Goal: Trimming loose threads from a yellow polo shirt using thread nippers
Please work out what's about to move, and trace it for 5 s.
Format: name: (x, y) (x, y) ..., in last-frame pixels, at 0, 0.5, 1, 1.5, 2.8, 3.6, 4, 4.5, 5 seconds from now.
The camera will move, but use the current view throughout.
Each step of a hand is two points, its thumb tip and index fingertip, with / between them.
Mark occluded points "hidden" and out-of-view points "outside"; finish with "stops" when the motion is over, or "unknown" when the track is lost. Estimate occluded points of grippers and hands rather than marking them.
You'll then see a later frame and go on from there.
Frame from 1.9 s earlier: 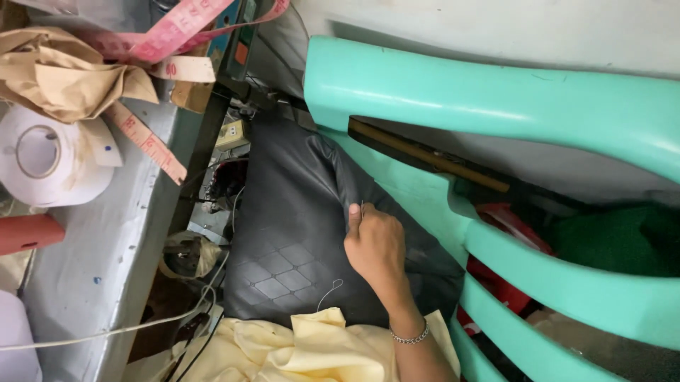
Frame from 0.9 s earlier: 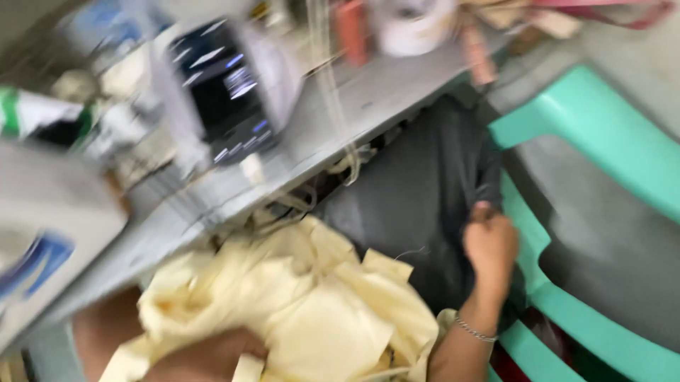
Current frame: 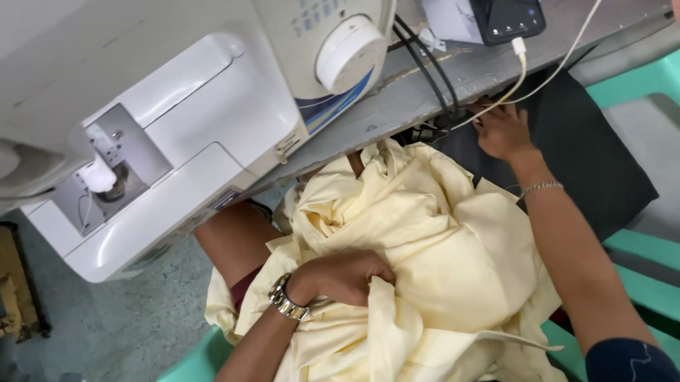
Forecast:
yellow polo shirt: (414, 292) (414, 278) (415, 285) (398, 312) outside outside outside outside outside
red and black thread nippers: hidden hidden hidden hidden (444, 361) (456, 308) (461, 287) (494, 232) (402, 353)
black leather cushion: (558, 164) (574, 141) (556, 159) (549, 219) stops
left hand: (380, 301)/(386, 306) (377, 296)/(381, 297) (377, 301)/(386, 303) (328, 307)/(373, 299) outside unknown
right hand: (479, 122)/(472, 103) (523, 194)/(518, 186) (486, 129)/(482, 113) (487, 139)/(483, 120) (399, 368)/(395, 349) (342, 315)/(309, 270) (409, 345)/(397, 236) (426, 218)/(457, 222) (340, 351)/(355, 347)

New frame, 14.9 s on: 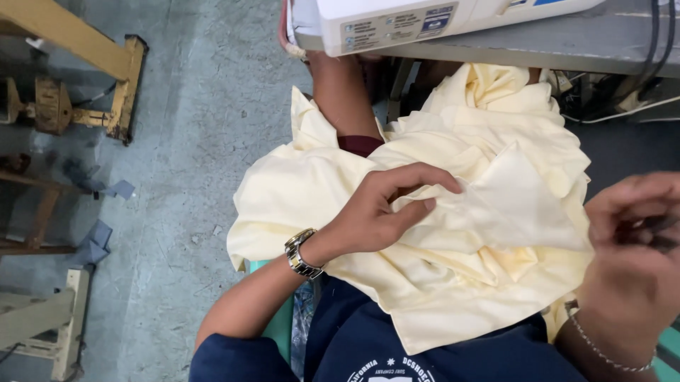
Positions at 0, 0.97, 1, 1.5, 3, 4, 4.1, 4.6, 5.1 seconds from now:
yellow polo shirt: (436, 244) (416, 258) (414, 258) (416, 261) (438, 240) (394, 215) stops
red and black thread nippers: (643, 228) (495, 213) (494, 213) (490, 218) (592, 195) (420, 99) (408, 116) (403, 113) (400, 111)
left hand: (433, 198)/(454, 188) (439, 202)/(438, 206) (439, 203)/(437, 206) (442, 207)/(441, 214) (431, 145)/(448, 145) (377, 119)/(383, 88) (374, 117)/(379, 84) (379, 121)/(382, 81) (382, 122)/(385, 83)
right hand: (592, 213)/(605, 187) (470, 212)/(495, 204) (470, 212)/(494, 204) (467, 214)/(488, 209) (521, 176)/(554, 176) (405, 102)/(414, 77) (392, 126)/(404, 102) (385, 118)/(401, 106) (386, 116)/(401, 108)

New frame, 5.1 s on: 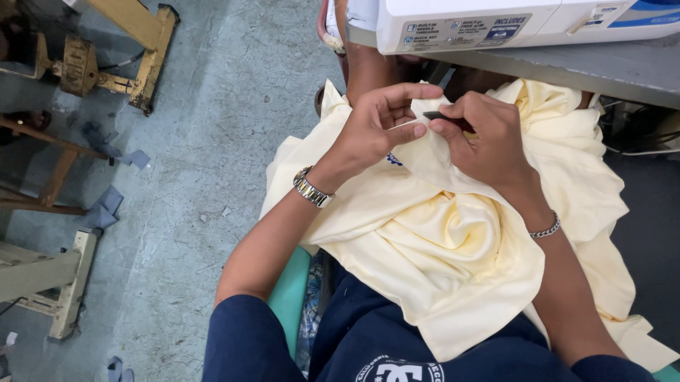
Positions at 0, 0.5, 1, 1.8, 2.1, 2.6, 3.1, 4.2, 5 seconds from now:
red and black thread nippers: (448, 119) (462, 123) (460, 120) (456, 121) (455, 121) (454, 123) (452, 122) (462, 118) (483, 98)
left hand: (429, 127)/(438, 87) (421, 123)/(429, 90) (425, 123)/(422, 103) (428, 124)/(422, 101) (428, 126)/(423, 104) (426, 126)/(421, 106) (427, 126)/(421, 105) (429, 123)/(418, 104) (417, 137)/(426, 85)
right hand: (433, 122)/(449, 116) (440, 128)/(462, 111) (437, 123)/(465, 118) (436, 118)/(460, 115) (440, 117)/(461, 117) (438, 120)/(460, 119) (438, 117)/(460, 120) (440, 118)/(464, 113) (481, 97)/(491, 98)

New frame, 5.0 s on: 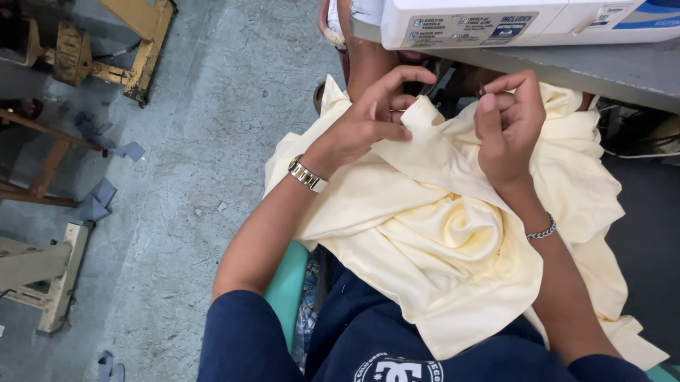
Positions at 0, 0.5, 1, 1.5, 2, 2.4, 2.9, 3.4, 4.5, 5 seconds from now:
red and black thread nippers: (484, 95) (473, 108) (468, 111) (465, 114) (461, 116) (466, 112) (466, 110) (465, 113) (447, 152) (457, 112)
left hand: (418, 133)/(428, 81) (422, 131)/(437, 76) (423, 147)/(447, 72) (419, 146)/(450, 74) (417, 144)/(450, 72) (418, 144)/(449, 68) (411, 152)/(450, 73) (414, 149)/(451, 67) (420, 117)/(420, 66) (427, 127)/(426, 61)
right hand: (483, 94)/(493, 96) (463, 106)/(477, 103) (448, 107)/(473, 103) (441, 113)/(464, 107) (440, 110)/(462, 108) (447, 110)/(467, 107) (451, 104)/(466, 104) (450, 108)/(465, 109) (420, 153)/(428, 148) (444, 110)/(459, 111)

